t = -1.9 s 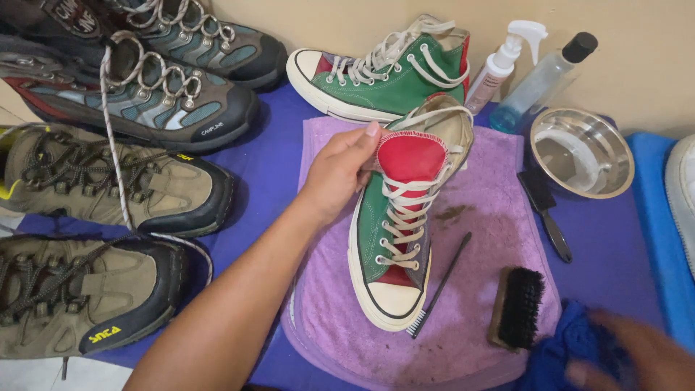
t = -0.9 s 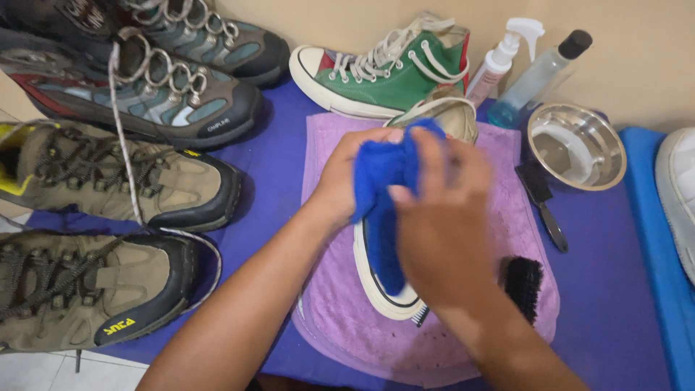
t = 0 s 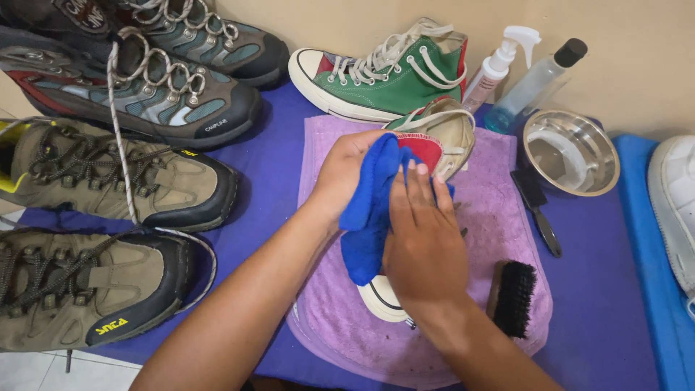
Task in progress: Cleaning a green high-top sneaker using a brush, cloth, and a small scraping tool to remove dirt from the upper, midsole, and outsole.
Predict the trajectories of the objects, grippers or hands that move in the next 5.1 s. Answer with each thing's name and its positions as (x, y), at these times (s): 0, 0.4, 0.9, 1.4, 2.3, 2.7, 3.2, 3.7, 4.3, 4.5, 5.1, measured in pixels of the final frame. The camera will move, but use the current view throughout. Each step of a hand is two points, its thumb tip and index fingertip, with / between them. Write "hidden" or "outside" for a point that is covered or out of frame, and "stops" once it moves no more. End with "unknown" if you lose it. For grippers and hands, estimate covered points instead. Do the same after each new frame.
green high-top sneaker: (410, 201) (410, 214) (408, 193) (407, 216) (405, 208) (403, 206) (407, 211) (427, 202) (478, 181) (461, 185) (362, 99)
blue cloth: (375, 206) (374, 203) (381, 244) (638, 375) (594, 346) stops
left hand: (399, 154)/(400, 156) (391, 141)/(405, 140) (386, 128)/(420, 130) (437, 202)/(432, 202) (412, 170)/(418, 124) (361, 124)/(368, 79) (411, 164)/(415, 128) (360, 112)/(364, 102) (374, 124)/(412, 133) (391, 140)/(429, 145) (338, 108)/(363, 111)
right hand: (401, 222)/(397, 170) (399, 178)/(412, 125) (446, 241)/(393, 215) (647, 369)/(641, 334) (408, 207)/(456, 181) (439, 214)/(481, 179) (393, 199)/(486, 113) (454, 186)/(489, 127) (522, 180)/(610, 146) (495, 178)/(572, 138) (421, 187)/(492, 128)

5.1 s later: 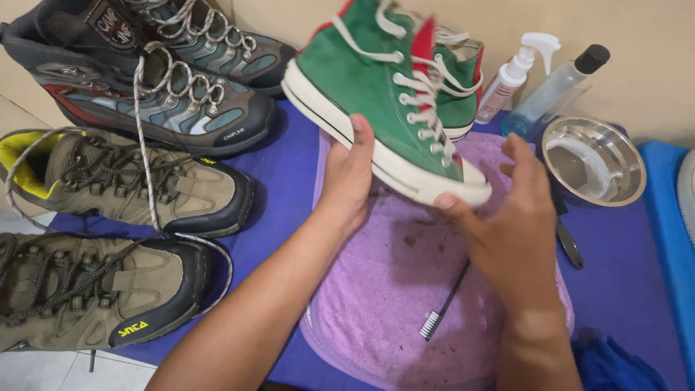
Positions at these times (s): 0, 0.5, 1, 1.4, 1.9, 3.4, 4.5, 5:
green high-top sneaker: (380, 109) (394, 92) (393, 96) (399, 99) (411, 110) (446, 110) (442, 131) (442, 130)
left hand: (356, 118)/(381, 120) (390, 133)/(377, 108) (390, 143)/(375, 104) (408, 151)/(390, 110) (414, 149)/(405, 120) (380, 119)/(395, 103) (386, 150)/(377, 146) (375, 140)/(370, 150)
right hand: (439, 197)/(513, 138) (486, 172)/(540, 143) (462, 186)/(510, 149) (454, 206)/(483, 170) (450, 202)/(473, 170) (523, 168)/(534, 141) (508, 175)/(513, 159) (507, 178)/(514, 167)

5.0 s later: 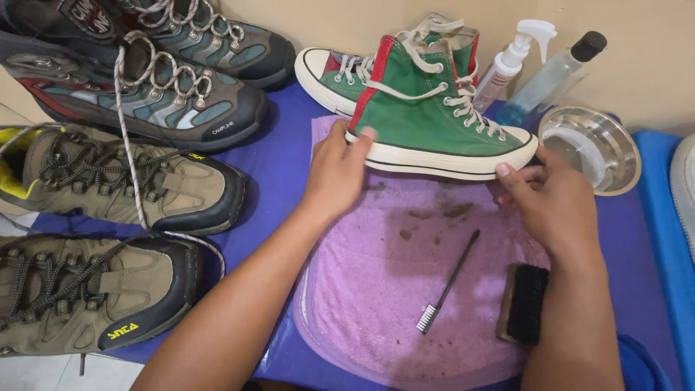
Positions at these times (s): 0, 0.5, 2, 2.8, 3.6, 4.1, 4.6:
black toothbrush with white bristles: (451, 280) (445, 294) (613, 158) (623, 164) (440, 180) (447, 180) (429, 178)
left hand: (367, 131)/(362, 141) (364, 125)/(362, 141) (366, 124)/(360, 138) (382, 129)/(375, 140) stops
right hand: (501, 167)/(507, 156) (462, 272)/(446, 282) (621, 160)/(622, 168) (639, 175)/(629, 173) (457, 180)/(463, 195) (461, 182)/(464, 195) (441, 181)/(445, 189)

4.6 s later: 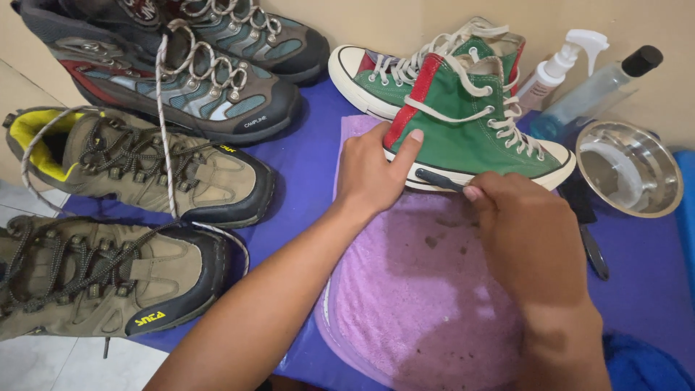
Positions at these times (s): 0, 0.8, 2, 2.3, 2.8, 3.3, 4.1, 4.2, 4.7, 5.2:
black toothbrush with white bristles: (463, 188) (464, 193) (475, 192) (477, 190) (459, 188) (464, 186) (483, 186) (484, 186) (485, 190) (486, 193)
left hand: (416, 133)/(405, 146) (418, 133)/(404, 149) (416, 133)/(406, 146) (414, 133)/(405, 141) (411, 132)/(399, 149) (397, 134)/(367, 119) (395, 132)/(392, 106) (397, 136)/(395, 111) (404, 137)/(393, 120) (414, 147)/(427, 164)
right hand: (475, 191)/(477, 200) (473, 200)/(475, 205) (485, 197)/(491, 216) (491, 193)/(486, 192) (470, 191)/(469, 196) (474, 189)/(479, 196) (495, 186)/(499, 193) (496, 182)/(501, 194) (498, 189)/(501, 198) (490, 194)/(487, 188)

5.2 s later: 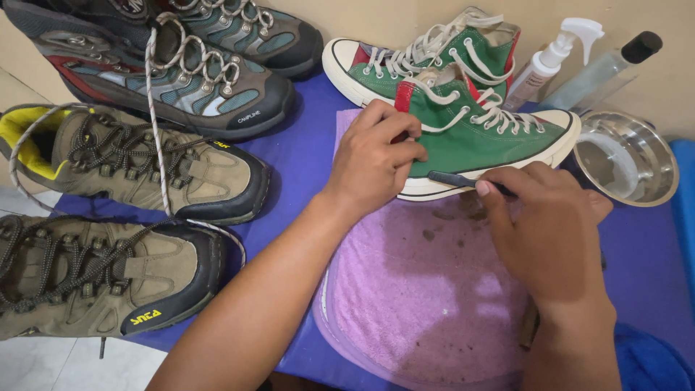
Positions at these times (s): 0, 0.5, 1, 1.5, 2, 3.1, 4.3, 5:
black toothbrush with white bristles: (483, 186) (520, 172) (496, 194) (545, 163) (517, 182) (511, 181) (501, 177) (512, 179)
right hand: (487, 187)/(484, 180) (538, 198)/(528, 200) (538, 231)/(506, 210) (588, 239)/(548, 145) (543, 172)/(500, 173) (524, 172)/(486, 179) (510, 168)/(479, 179) (525, 168)/(493, 178)

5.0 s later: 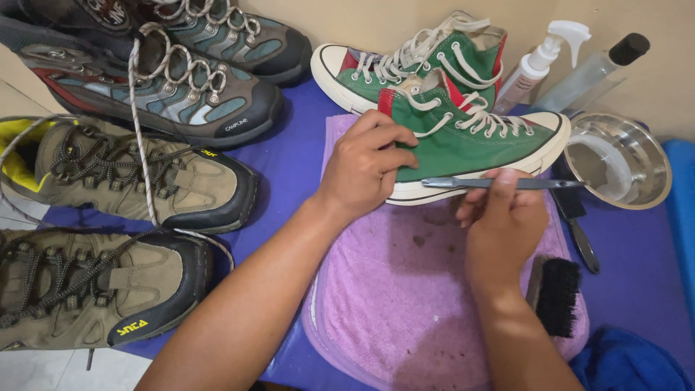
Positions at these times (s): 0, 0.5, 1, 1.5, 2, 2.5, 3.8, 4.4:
black toothbrush with white bristles: (500, 184) (496, 185) (528, 198) (495, 180) (501, 179) (512, 179) (501, 179) (488, 182)
right hand: (511, 173)/(481, 183) (501, 173)/(468, 202) (543, 182)/(515, 202) (495, 172)/(470, 187) (509, 170)/(478, 181) (529, 171)/(490, 182) (516, 170)/(493, 170) (495, 174)/(476, 176)

